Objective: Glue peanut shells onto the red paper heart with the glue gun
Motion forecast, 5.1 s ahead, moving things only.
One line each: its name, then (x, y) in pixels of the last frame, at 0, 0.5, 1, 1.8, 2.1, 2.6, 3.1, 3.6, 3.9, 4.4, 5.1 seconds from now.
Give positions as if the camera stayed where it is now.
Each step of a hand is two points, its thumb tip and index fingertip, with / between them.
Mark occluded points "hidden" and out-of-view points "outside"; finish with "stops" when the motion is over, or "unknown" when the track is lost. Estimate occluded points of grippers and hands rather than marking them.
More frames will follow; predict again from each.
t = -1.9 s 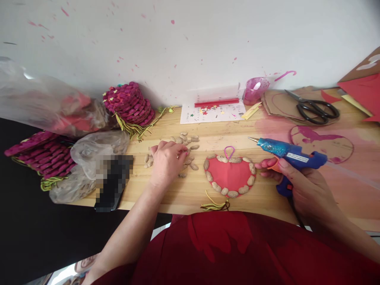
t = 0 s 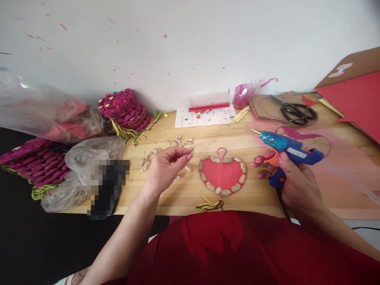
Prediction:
blue hot glue gun: (289, 149) (280, 150) (285, 161) (283, 153) (288, 149) (288, 150) (285, 153) (284, 158) (281, 159) (288, 158) (291, 168)
peanut shell: (192, 152) (228, 161) (245, 172) (236, 162) (238, 162) (247, 168) (245, 171) (243, 173) (241, 173) (230, 169) (207, 170)
left hand: (192, 156)/(190, 153) (233, 170)/(223, 161) (250, 182)/(236, 170) (239, 174)/(230, 162) (241, 172)/(232, 162) (250, 175)/(240, 166) (250, 180)/(241, 170) (245, 180)/(239, 173) (243, 179)/(239, 173) (226, 175)/(233, 169) (208, 172)/(203, 170)
right hand: (275, 151)/(267, 158) (260, 165)/(257, 163) (264, 173)/(250, 170) (255, 170)/(252, 180) (251, 174)/(253, 180) (250, 171)/(252, 176) (247, 171)/(250, 180) (243, 176)/(246, 181) (243, 174)/(244, 180) (255, 174)/(256, 188) (280, 181)/(264, 185)

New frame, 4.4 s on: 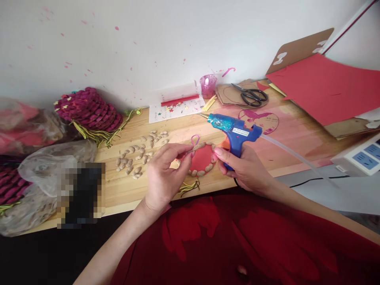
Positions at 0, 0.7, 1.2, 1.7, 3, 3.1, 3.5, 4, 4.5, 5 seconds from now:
blue hot glue gun: (236, 130) (238, 137) (224, 153) (224, 155) (224, 154) (224, 154) (223, 154) (223, 163) stops
peanut shell: (195, 148) (174, 153) (178, 156) (180, 157) (180, 157) (180, 157) (181, 157) (178, 155) stops
left hand: (192, 154)/(196, 147) (174, 153)/(173, 154) (176, 157)/(176, 159) (178, 159)/(179, 157) (179, 159)/(179, 156) (179, 158)/(178, 157) (179, 159)/(178, 157) (176, 157)/(173, 159) stops
right hand: (213, 148)/(218, 161) (231, 148)/(223, 157) (220, 164)/(221, 175) (220, 167)/(210, 168) (219, 165)/(222, 178) (219, 166)/(222, 177) (217, 165)/(230, 185) (219, 175)/(223, 185) (217, 175)/(226, 188) (219, 175)/(229, 187)

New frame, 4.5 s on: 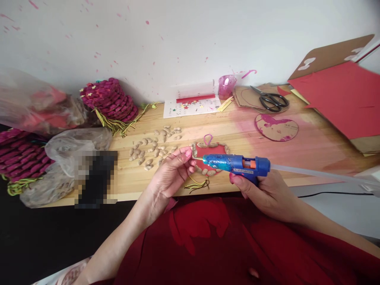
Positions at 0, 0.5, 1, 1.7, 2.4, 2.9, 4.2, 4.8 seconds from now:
blue hot glue gun: (238, 165) (239, 165) (239, 165) (244, 138) stops
peanut shell: (194, 152) (194, 152) (195, 151) (198, 144) (199, 146) (201, 147) (206, 149) hidden
left hand: (193, 153)/(189, 155) (193, 153)/(189, 154) (194, 152)/(190, 154) (193, 147)/(197, 147) (194, 148)/(198, 148) (197, 148)/(200, 149) (203, 151)/(206, 152) (196, 150)/(206, 146)
right hand: (233, 175)/(241, 190) (235, 176)/(244, 190) (236, 175)/(247, 189) (240, 143)/(230, 150) (236, 145)/(229, 151) stops

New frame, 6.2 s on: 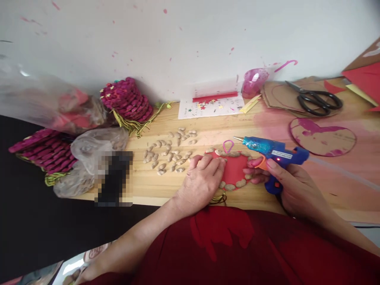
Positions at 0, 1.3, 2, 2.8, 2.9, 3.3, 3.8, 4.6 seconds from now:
left hand: (218, 174)/(224, 162) (219, 172)/(221, 165) (209, 169)/(223, 156) (218, 173)/(225, 162) stops

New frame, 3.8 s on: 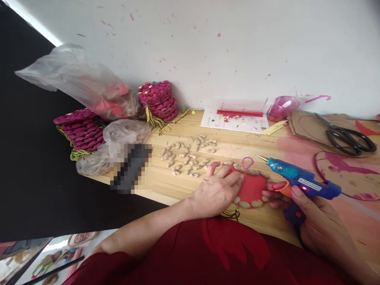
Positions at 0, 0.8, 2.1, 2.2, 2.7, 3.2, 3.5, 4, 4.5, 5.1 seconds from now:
blue hot glue gun: (302, 180) (302, 180) (301, 180) (302, 180) (302, 180) (303, 180) (301, 180) (303, 181) (301, 181) (318, 181)
yellow and black tassel: (230, 214) (230, 214) (230, 214) (230, 214) (230, 214) (230, 214) (230, 214) (221, 197) (223, 195) (230, 205)
left hand: (236, 185)/(242, 176) (235, 185)/(242, 177) (173, 153)/(176, 151) (174, 153)/(175, 154) (173, 153)/(177, 151) (174, 154)/(171, 158) (209, 193)/(224, 192) (201, 195)/(213, 198) (216, 192)/(220, 185) (214, 184)/(226, 178)
right hand: (285, 186)/(273, 186) (284, 186)/(275, 188) (286, 185)/(274, 186) (285, 185)/(274, 188) (284, 187)/(275, 189) (286, 184)/(278, 187) (287, 184)/(276, 186) (290, 186)/(277, 188) (289, 185)/(276, 188) (299, 182)/(285, 183)

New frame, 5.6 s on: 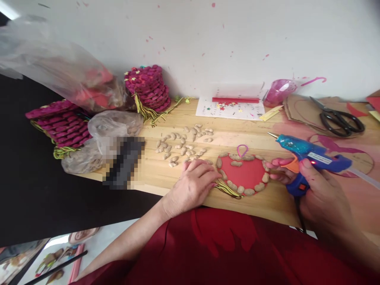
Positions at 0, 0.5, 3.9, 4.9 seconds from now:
blue hot glue gun: (312, 154) (308, 155) (303, 153) (304, 153)
left hand: (214, 181)/(221, 176) (221, 190)/(224, 186) (171, 137)/(175, 138) (177, 135)/(180, 136)
right hand: (295, 155)/(281, 159) (296, 157)/(281, 163) (287, 158)/(277, 163) (286, 158)/(279, 165)

